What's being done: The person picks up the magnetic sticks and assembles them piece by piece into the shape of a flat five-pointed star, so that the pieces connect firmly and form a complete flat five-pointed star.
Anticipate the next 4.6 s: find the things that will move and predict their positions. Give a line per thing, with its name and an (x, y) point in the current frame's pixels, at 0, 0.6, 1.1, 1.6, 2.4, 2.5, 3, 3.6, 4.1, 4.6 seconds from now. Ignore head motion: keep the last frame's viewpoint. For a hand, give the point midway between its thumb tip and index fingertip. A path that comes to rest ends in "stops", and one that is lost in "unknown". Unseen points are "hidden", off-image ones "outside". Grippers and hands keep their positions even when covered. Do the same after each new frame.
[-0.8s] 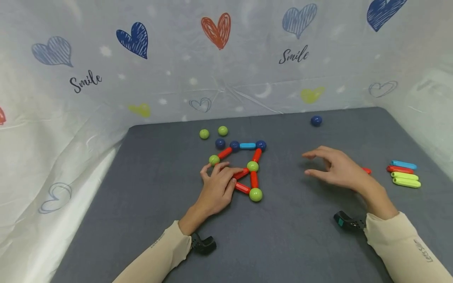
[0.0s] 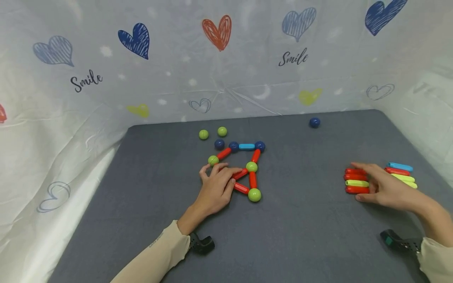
red magnetic stick: (357, 190) (310, 167) (292, 154) (292, 154) (271, 167) (269, 169) (262, 171) stops
yellow-green magnetic stick: (357, 183) (311, 162) (294, 149) (294, 150) (294, 150) (294, 150) (294, 150) (294, 150) (293, 152) (280, 157)
red magnetic stick: (355, 177) (312, 157) (296, 145) stops
red magnetic stick: (356, 171) (312, 153) (297, 141) stops
right hand: (353, 180) (307, 160) (290, 148) (291, 155) (270, 169) (267, 171) (261, 173) (267, 164) (291, 152) (279, 158)

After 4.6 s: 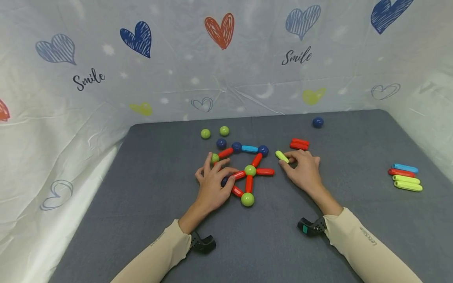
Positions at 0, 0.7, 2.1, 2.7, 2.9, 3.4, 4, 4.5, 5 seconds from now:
yellow-green magnetic stick: (282, 157) (274, 160) (271, 162) (268, 164) (268, 164) (270, 168) stops
right hand: (281, 159) (272, 163) (267, 166) (275, 158) (289, 151) (307, 140) (314, 134) (322, 122) (313, 124)

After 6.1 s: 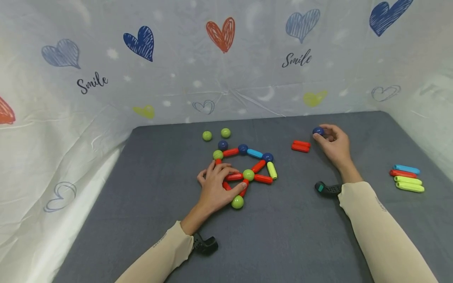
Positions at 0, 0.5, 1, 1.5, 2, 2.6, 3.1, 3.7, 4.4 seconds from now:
magnetic stick and ball assembly: (241, 173) (242, 173) (238, 174) (229, 172) (226, 175) (227, 177) (227, 176) (230, 176) (230, 169)
red magnetic stick: (263, 179) (264, 179) (260, 179) (250, 176) (246, 178) (246, 180) (245, 181) (244, 189) (234, 184)
yellow-green magnetic stick: (272, 171) (272, 171) (268, 171) (258, 166) (254, 167) (254, 169) (255, 170) (257, 183) (248, 186)
red magnetic stick: (300, 148) (300, 148) (300, 148) (300, 148) (300, 148) (300, 148) (300, 148) (298, 150) (286, 158)
dark blue magnetic ball: (319, 132) (320, 141) (311, 146) (282, 164) (261, 179) (261, 182) (261, 183) (257, 199) (239, 198)
dark blue magnetic ball: (223, 145) (223, 145) (223, 145) (220, 144) (216, 146) (215, 148) (215, 148) (231, 146) (251, 144)
left hand: (240, 180) (242, 179) (237, 176) (226, 174) (232, 171) (239, 180) (233, 177) (235, 181) (232, 173)
right hand: (316, 131) (318, 140) (307, 147) (278, 165) (260, 181) (258, 184) (279, 156) (296, 151) (284, 158)

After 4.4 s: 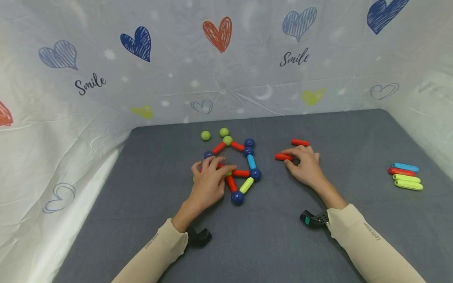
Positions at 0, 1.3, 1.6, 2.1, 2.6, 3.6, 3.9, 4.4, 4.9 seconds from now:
yellow-green magnetic stick: (246, 186) (239, 187) (239, 188) (239, 188) (239, 188) (238, 188) (237, 189) (231, 189) (226, 188)
red magnetic stick: (284, 157) (265, 176) (266, 179) (266, 178) (265, 177) (264, 175) (263, 176) (258, 179) (251, 180)
red magnetic stick: (300, 142) (300, 142) (299, 143) (279, 158) (265, 164) (264, 164) (263, 164) (258, 167) (253, 168)
dark blue magnetic ball: (237, 198) (228, 193) (229, 194) (229, 194) hidden hidden hidden hidden hidden
left hand: (230, 172) (238, 181) (242, 182) (242, 182) unknown
right hand: (282, 157) (286, 150) (299, 144) (276, 159) (263, 164) (262, 171) (262, 170) (262, 155) (248, 147)

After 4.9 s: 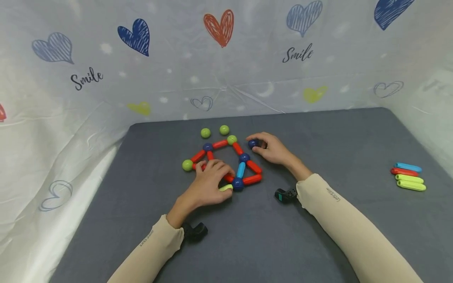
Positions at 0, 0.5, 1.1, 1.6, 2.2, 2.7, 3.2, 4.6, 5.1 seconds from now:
red magnetic stick: (252, 179) (247, 178) (244, 182) (245, 184) (243, 182) (245, 185) stops
red magnetic stick: (254, 167) (249, 167) (247, 169) (251, 171) (250, 171) (252, 174) (255, 176) stops
dark blue magnetic ball: (253, 144) (264, 168) (259, 179) (260, 181) (258, 183) (260, 187) (261, 190) stops
yellow-green magnetic stick: (411, 186) (411, 186) (411, 186) (411, 186) (411, 186) (411, 186) (411, 186) (411, 185) (372, 173)
yellow-green magnetic stick: (409, 178) (409, 178) (409, 178) (409, 178) (409, 178) (409, 178) (409, 178) (410, 179) (371, 168)
red magnetic stick: (405, 172) (405, 172) (405, 172) (405, 172) (405, 172) (405, 172) (405, 172) (406, 173) (368, 162)
light blue magnetic stick: (408, 167) (408, 167) (408, 167) (408, 167) (408, 167) (408, 167) (408, 167) (410, 168) (368, 157)
left hand: (231, 184) (234, 179) (238, 184) (238, 185) (238, 182) (238, 184) (240, 183) stops
right hand: (249, 145) (263, 169) (256, 180) (251, 176) (254, 174) (256, 169) (269, 157) (416, 171) (366, 163)

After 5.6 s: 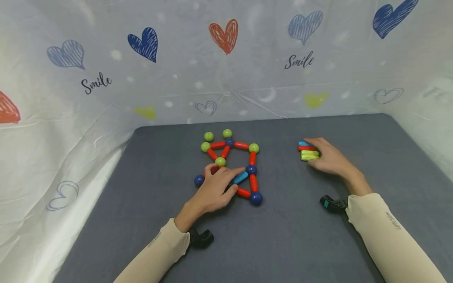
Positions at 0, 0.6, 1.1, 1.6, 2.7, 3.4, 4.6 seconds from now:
red magnetic stick: (243, 193) (236, 198) (237, 198) (238, 200) hidden (240, 203) (240, 203)
red magnetic stick: (253, 183) (246, 188) (247, 187) (248, 191) hidden (251, 194) (251, 193)
dark blue magnetic ball: (256, 199) (247, 204) (247, 204) (248, 207) hidden (249, 210) (249, 210)
yellow-green magnetic stick: (310, 157) (308, 156) (304, 158) (282, 167) hidden (267, 177) (267, 178)
yellow-green magnetic stick: (309, 153) (307, 151) (307, 151) (307, 151) (306, 152) (272, 163) (269, 165)
right hand: (306, 150) (307, 156) (302, 159) (280, 169) (308, 151) (272, 166) (271, 168)

